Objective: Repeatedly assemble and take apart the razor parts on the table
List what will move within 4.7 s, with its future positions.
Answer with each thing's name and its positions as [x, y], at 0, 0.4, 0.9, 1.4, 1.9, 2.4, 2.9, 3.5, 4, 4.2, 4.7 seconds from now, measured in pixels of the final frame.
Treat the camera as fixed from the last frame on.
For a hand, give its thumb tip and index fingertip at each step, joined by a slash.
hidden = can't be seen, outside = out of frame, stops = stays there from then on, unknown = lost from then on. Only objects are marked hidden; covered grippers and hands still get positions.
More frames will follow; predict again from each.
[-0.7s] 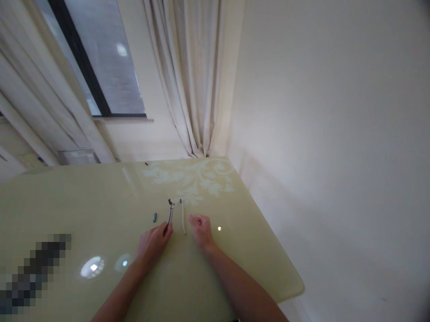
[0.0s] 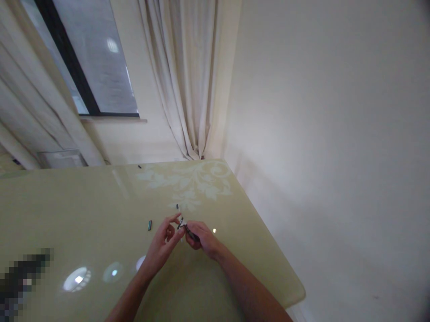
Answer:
black and silver razor handle: [190, 233] [191, 240] [195, 238] [227, 214] [227, 214] [213, 215] [197, 216] [196, 220] [196, 220] [195, 222] [191, 225]
green and black razor cartridge: [180, 223] [180, 235] [180, 231] [214, 215] stops
green and black razor cartridge: [150, 225] [150, 225] [150, 225] [150, 225] [150, 225] [150, 225] [171, 223] [183, 228] stops
left hand: [181, 229]/[180, 217] [183, 243]/[185, 229] [185, 237]/[186, 226] [215, 220]/[215, 214] [197, 212]/[196, 204] [157, 227]/[157, 214] [173, 224]/[173, 214] [183, 234]/[183, 225] [181, 232]/[181, 229] [184, 235]/[184, 229] [185, 236]/[185, 224]
right hand: [188, 222]/[188, 238] [188, 234]/[189, 247] [193, 232]/[195, 245] [230, 206]/[224, 212] [230, 207]/[223, 213] [211, 214]/[209, 216] [189, 213]/[192, 219] [186, 224]/[188, 228] [188, 223]/[189, 230] [186, 225]/[188, 230] [183, 228]/[182, 234]

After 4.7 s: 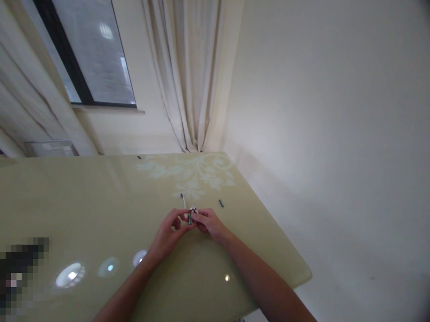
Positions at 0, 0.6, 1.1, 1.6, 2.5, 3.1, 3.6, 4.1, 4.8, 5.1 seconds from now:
right hand: [190, 215]/[188, 222] [189, 221]/[189, 225] [192, 216]/[189, 219] [190, 221]/[190, 222] [191, 221]/[189, 222] [190, 220]/[187, 227] [190, 220]/[189, 231] [189, 221]/[187, 225] [188, 221]/[188, 226] [190, 220]/[189, 222]

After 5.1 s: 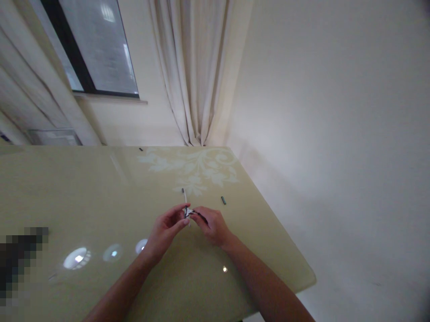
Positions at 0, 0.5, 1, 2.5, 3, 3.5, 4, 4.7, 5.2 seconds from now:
black and silver razor handle: [199, 216] [200, 215] [199, 217] [246, 191] [244, 193] [246, 200] stops
green and black razor cartridge: [223, 200] [223, 200] [223, 200] [223, 200] [223, 200] [223, 200] [210, 203] [191, 217] [190, 215]
green and black razor cartridge: [186, 213] [188, 215] [186, 215] [238, 185] stops
white toothbrush: [185, 199] [185, 199] [185, 199] [185, 199] [184, 205] [229, 200] [241, 189] [200, 206] [203, 204]
left hand: [188, 218]/[189, 205] [190, 222]/[190, 204] [190, 222]/[190, 207] [187, 223]/[187, 218] [178, 217]/[174, 226] [221, 203]/[218, 207] [212, 205]/[212, 201] [191, 223]/[188, 210] [191, 221]/[190, 208]
right hand: [191, 215]/[190, 217] [194, 216]/[193, 216] [192, 219]/[191, 219] [242, 189]/[240, 192] [240, 189]/[240, 193] [227, 182]/[220, 193] [238, 180]/[227, 191] [191, 213]/[190, 220] [192, 216]/[196, 219]

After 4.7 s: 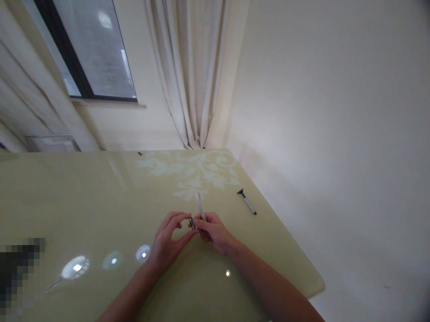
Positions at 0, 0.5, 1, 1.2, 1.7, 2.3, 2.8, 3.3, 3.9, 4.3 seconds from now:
green and black razor cartridge: [192, 223] [191, 221] [191, 220] [186, 216] [189, 221] [198, 227] [190, 217] [190, 217] [193, 222] [189, 221]
left hand: [192, 229]/[189, 216] [192, 228]/[191, 214] [191, 226]/[191, 212] [187, 222]/[186, 210] [193, 227]/[189, 215] [195, 232]/[196, 221] [190, 225]/[192, 218] [192, 226]/[193, 222] [193, 229]/[192, 211] [191, 227]/[188, 215]
right hand: [192, 219]/[191, 226] [193, 222]/[197, 225] [196, 216]/[194, 223] [198, 215]/[192, 227] [192, 221]/[193, 228] [194, 221]/[197, 225] [194, 217]/[195, 224] [193, 219]/[193, 224] [192, 220]/[195, 224] [199, 212]/[195, 221]

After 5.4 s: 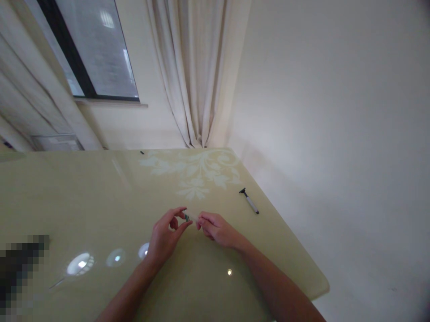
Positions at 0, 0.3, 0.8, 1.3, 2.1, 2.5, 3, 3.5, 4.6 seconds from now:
white toothbrush: [198, 222] [199, 222] [199, 221] [201, 216] [201, 217] [198, 222] [199, 222] [203, 217] [204, 214]

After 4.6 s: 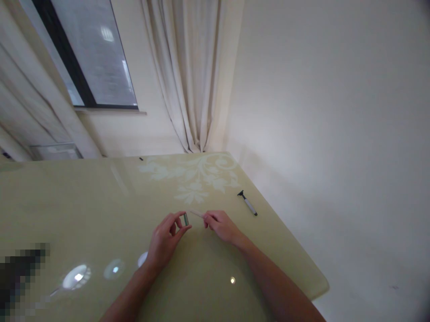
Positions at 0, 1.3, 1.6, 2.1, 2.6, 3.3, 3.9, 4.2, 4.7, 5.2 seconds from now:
white toothbrush: [203, 217] [200, 222] [201, 222] [198, 225] [204, 217] [200, 222] [201, 219] [202, 218] [198, 225] [198, 226]

